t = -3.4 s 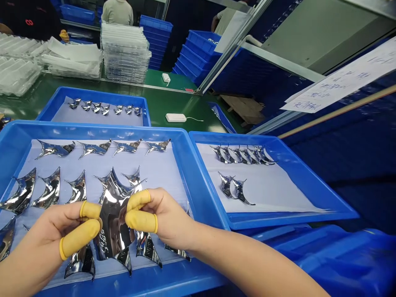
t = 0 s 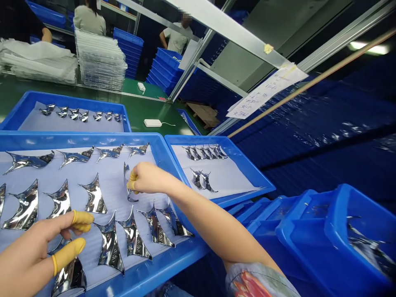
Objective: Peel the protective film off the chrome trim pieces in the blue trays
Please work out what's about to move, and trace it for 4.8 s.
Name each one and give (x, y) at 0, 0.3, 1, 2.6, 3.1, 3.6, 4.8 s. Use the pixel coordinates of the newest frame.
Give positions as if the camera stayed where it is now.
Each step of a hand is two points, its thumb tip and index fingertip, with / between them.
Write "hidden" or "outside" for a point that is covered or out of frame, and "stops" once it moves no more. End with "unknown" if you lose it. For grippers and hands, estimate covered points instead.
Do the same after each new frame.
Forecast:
chrome trim piece: (128, 182) (98, 203) (110, 225) hidden hidden hidden hidden
chrome trim piece: (95, 196) (95, 196) (95, 196) (95, 196) (94, 203) (100, 209) (114, 227)
right hand: (129, 189)/(131, 194) (107, 215)/(113, 221) (106, 253)/(127, 245) (98, 201)/(98, 196) (84, 196)/(80, 194) (103, 227)/(123, 207) (116, 257)/(121, 243)

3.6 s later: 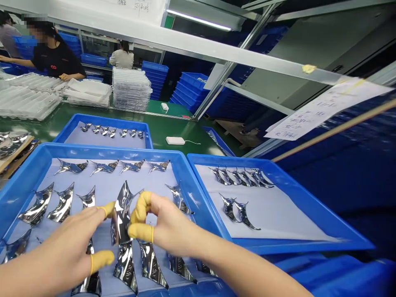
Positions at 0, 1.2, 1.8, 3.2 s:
chrome trim piece: (123, 214) (133, 235) (135, 222) (122, 223)
left hand: (107, 243)/(115, 210) (114, 244)/(122, 236) (114, 248)/(124, 249) (104, 219)/(116, 227)
right hand: (124, 230)/(142, 217) (133, 258)/(139, 249) (149, 219)/(147, 220) (132, 216)/(133, 221)

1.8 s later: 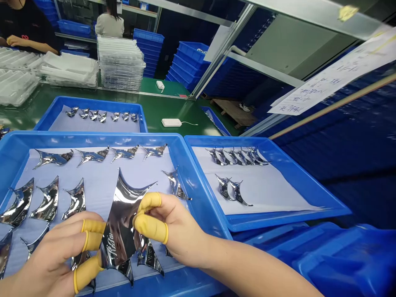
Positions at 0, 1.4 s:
chrome trim piece: (123, 221) (108, 223)
left hand: (101, 250)/(111, 252) (85, 220)/(102, 227)
right hand: (135, 224)/(136, 219) (116, 218)/(122, 218)

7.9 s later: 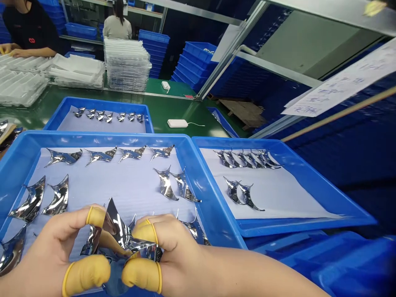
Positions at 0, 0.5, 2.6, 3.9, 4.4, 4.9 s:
chrome trim piece: (115, 243) (109, 246) (121, 225) (122, 230) (146, 201) (147, 183)
left hand: (113, 258)/(111, 244) (96, 217)/(103, 241) (111, 228)/(104, 243) unknown
right hand: (121, 283)/(142, 281) (111, 289)/(130, 281) (128, 224)/(134, 224) (120, 249)/(121, 241) (133, 199)/(141, 203) (144, 177)/(151, 181)

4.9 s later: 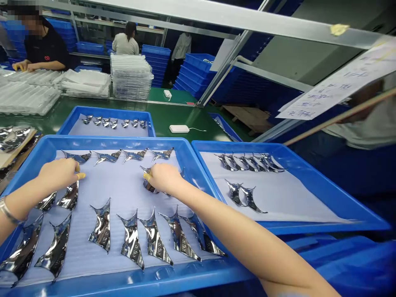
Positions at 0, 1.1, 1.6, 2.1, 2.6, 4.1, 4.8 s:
chrome trim piece: hidden (111, 204) (133, 197) (136, 192) (137, 191) (131, 192) (131, 200)
right hand: (147, 175)/(153, 180) (116, 239)/(121, 248) (128, 225)/(135, 226) (134, 218)/(140, 219) (141, 206)/(147, 198) (136, 199)/(139, 200) (139, 201)/(129, 208)

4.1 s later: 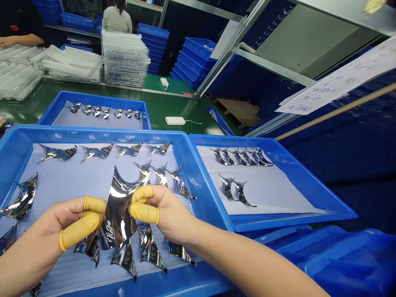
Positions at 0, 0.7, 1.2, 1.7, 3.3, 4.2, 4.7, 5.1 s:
chrome trim piece: (119, 210) (114, 224) (119, 224) (113, 229) (126, 177) stops
chrome trim piece: (22, 199) (22, 199) (22, 199) (22, 199) hidden (106, 231) (114, 224) (117, 229)
left hand: (103, 219)/(112, 216) (114, 221)/(117, 232) unknown
right hand: (126, 217)/(130, 212) (129, 221)/(118, 225) (119, 230)/(122, 232) (116, 243)/(124, 237) (128, 206)/(123, 199) (97, 270)/(114, 269) (107, 259)/(128, 256) (112, 246)/(116, 246)

